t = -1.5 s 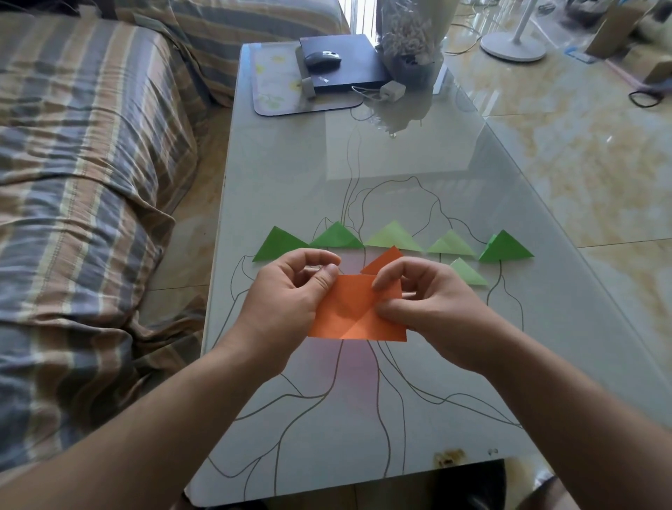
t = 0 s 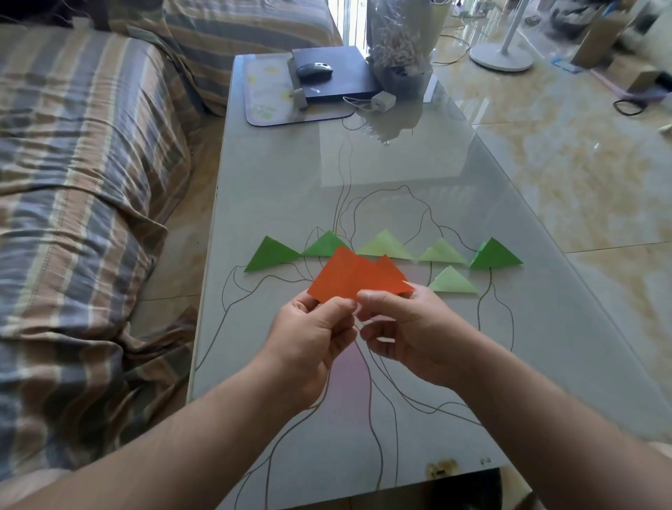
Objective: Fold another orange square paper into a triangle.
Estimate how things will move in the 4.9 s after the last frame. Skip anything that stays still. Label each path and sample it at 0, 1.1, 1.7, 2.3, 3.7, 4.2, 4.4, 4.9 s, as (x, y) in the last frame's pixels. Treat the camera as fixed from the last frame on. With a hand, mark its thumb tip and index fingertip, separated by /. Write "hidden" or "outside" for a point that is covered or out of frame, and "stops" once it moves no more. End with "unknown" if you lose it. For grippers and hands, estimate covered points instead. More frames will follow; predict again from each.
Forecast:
orange paper: (344, 278) (332, 273) (340, 277) (340, 272) (374, 311) (374, 322) (376, 335) (369, 325)
left hand: (354, 301)/(349, 290) (336, 293)/(328, 288) (340, 292)/(341, 296) (317, 274)/(319, 285) (316, 300)/(346, 296) (346, 302)/(351, 301) (355, 309)/(359, 313) (343, 295)/(348, 300)
right hand: (354, 296)/(356, 296) (368, 284)/(382, 302) (357, 312)/(370, 318) (358, 315)/(375, 323) (396, 300)/(373, 303) (364, 303)/(364, 294) (362, 309)/(360, 312) (363, 301)/(363, 307)

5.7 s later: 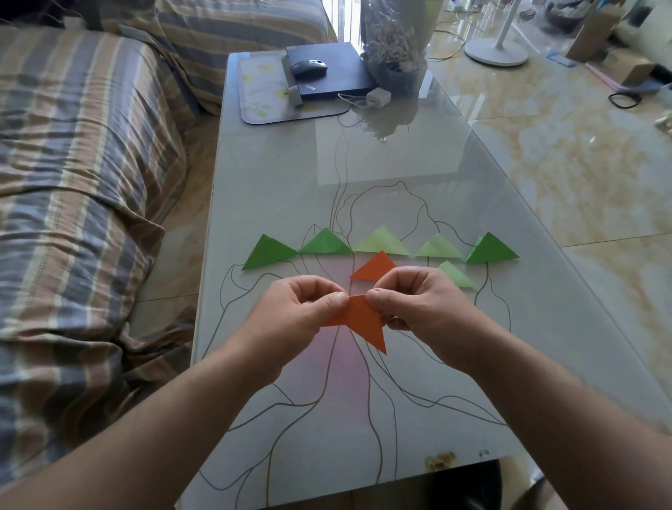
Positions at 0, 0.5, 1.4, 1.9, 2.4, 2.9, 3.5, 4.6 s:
orange paper: (361, 318) (366, 287) (358, 314) (361, 304) (356, 308) (340, 308) (338, 296) (354, 288)
left hand: (345, 292)/(347, 299) (347, 286)/(342, 285) (349, 320)/(360, 290) (347, 314)/(351, 280) (349, 322)/(349, 283) (327, 277)/(325, 254) (332, 297)/(335, 283) (339, 296)/(317, 254)
right hand: (366, 295)/(373, 304) (385, 270)/(394, 279) (384, 309)/(364, 281) (380, 299)/(372, 274) (370, 298)/(366, 285) (361, 306)/(365, 301) (372, 315)/(353, 313) (372, 289)/(379, 256)

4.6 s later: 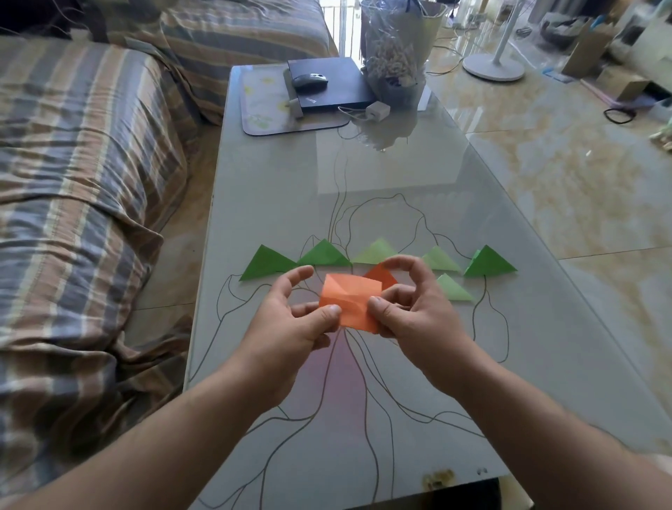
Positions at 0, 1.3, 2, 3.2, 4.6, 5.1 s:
orange paper: (352, 301) (378, 339) (371, 333) (369, 356) (366, 356) (369, 364)
left hand: (337, 309)/(315, 266) (355, 349)/(357, 323) (339, 326)/(345, 317) (347, 329)/(347, 322) (338, 322)/(341, 323) (342, 327)/(346, 339)
right hand: (370, 302)/(377, 269) (375, 306)/(370, 294) (377, 296)/(373, 294) (354, 319)/(363, 330) (355, 324)/(354, 321) (349, 332)/(350, 311)

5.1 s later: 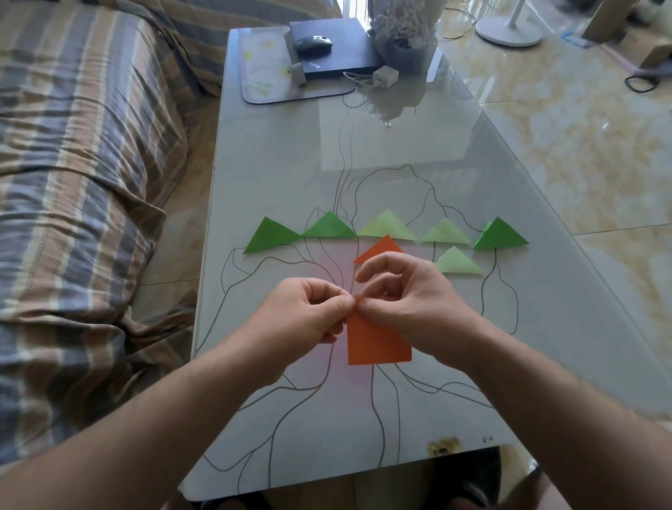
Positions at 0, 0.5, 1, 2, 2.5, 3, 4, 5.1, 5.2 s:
orange paper: (377, 334) (375, 318) (358, 288) (368, 274) (362, 270) (375, 300) (375, 328) (369, 299) (368, 297)
left hand: (349, 298)/(353, 310) (340, 287)/(344, 296) (330, 286)/(331, 287) (360, 289)/(352, 282) (343, 283)/(338, 269) (346, 288)/(346, 282) (347, 296)/(349, 295) (339, 276)/(342, 279) (336, 273)/(340, 276)
right hand: (356, 303)/(358, 281) (365, 304)/(360, 254) (397, 273)/(375, 240) (379, 272)/(393, 271) (369, 278)/(393, 269) (369, 279)/(369, 274) (351, 300)/(354, 298) (366, 281)/(365, 280) (363, 278)/(368, 280)

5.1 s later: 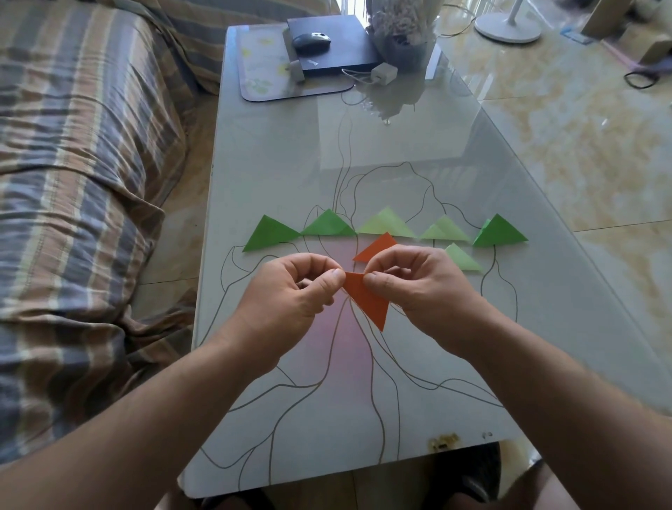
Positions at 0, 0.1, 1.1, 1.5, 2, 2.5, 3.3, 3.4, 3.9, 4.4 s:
orange paper: (369, 297) (367, 294) (365, 290) (352, 290) (360, 290) (365, 278) (368, 283) (359, 289) (366, 308) (360, 301)
left hand: (338, 273)/(341, 276) (335, 270)/(339, 273) (331, 276)/(331, 281) (349, 279)/(346, 277) (337, 268)/(337, 273) (329, 257)/(329, 265) (333, 267)/(334, 264) (331, 270)/(329, 267) (350, 284)/(345, 278) (337, 269)/(340, 281)
right hand: (365, 278)/(364, 278) (363, 276)/(368, 277) (372, 271)/(373, 276) (361, 271)/(364, 279) (369, 267)/(371, 273) (374, 257)/(378, 264) (377, 263)/(364, 283) (395, 238)/(385, 259) (349, 284)/(354, 289) (360, 279)/(363, 290)

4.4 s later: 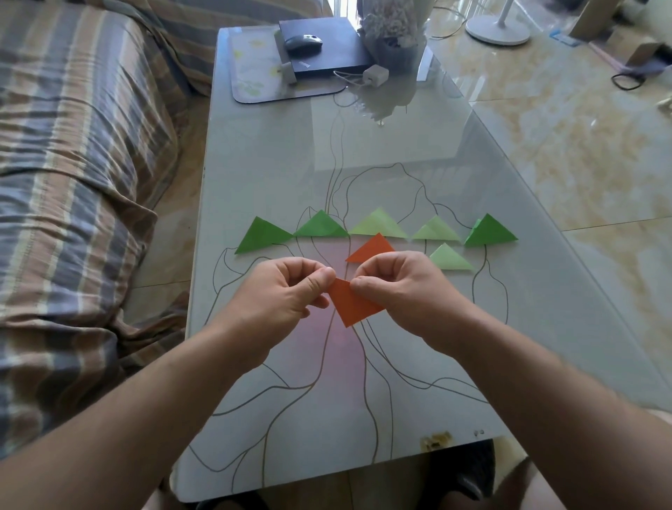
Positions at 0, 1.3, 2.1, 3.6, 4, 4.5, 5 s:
orange paper: (352, 302) (346, 305) (351, 275) (290, 260) (298, 255) stops
left hand: (329, 270)/(332, 282) (346, 284)/(344, 287) (317, 269)/(315, 277) (272, 265)/(268, 267) (291, 264)/(283, 257) (341, 296)/(322, 258) (341, 315)/(334, 280)
right hand: (351, 280)/(354, 291) (352, 274)/(354, 280) (375, 251)/(376, 260) (373, 283)/(371, 280) (365, 291)/(370, 264) (347, 292)/(362, 253) (360, 300)/(369, 258)

